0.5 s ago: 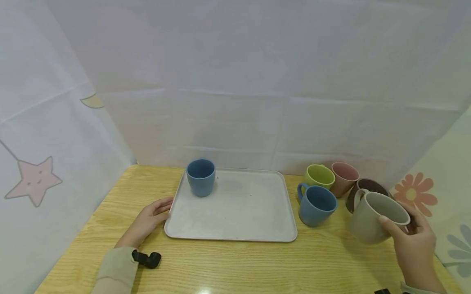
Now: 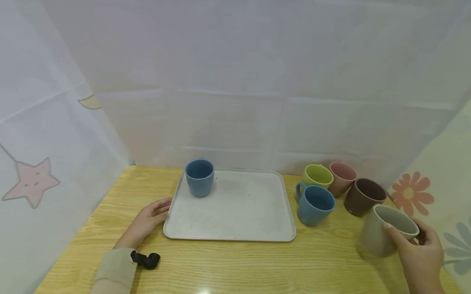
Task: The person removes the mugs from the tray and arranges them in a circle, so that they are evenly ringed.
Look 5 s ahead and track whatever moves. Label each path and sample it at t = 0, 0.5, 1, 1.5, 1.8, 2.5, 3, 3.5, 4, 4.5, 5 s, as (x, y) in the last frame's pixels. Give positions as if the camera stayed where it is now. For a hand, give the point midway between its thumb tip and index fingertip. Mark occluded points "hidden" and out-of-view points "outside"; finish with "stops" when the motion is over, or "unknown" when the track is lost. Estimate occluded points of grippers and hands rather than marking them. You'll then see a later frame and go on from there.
beige mug: (387, 230) (385, 230) (380, 229) (376, 226) stops
right hand: (391, 221) (390, 222) (383, 222) (376, 219) (375, 218) (347, 200) (288, 189) (237, 183) (210, 175) (200, 170) (198, 170)

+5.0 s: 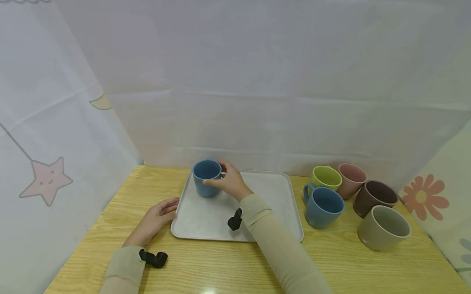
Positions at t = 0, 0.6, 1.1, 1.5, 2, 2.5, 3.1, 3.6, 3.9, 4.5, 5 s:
blue mug: (208, 178) (210, 180) (218, 186) (229, 191) (243, 200) (261, 209) (294, 235) (327, 248) (342, 250) (353, 244) (353, 240)
right hand: (205, 171) (205, 173) (214, 178) (225, 184) (238, 192) (258, 203) (293, 229) (326, 241) (343, 240) (355, 238) (355, 234)

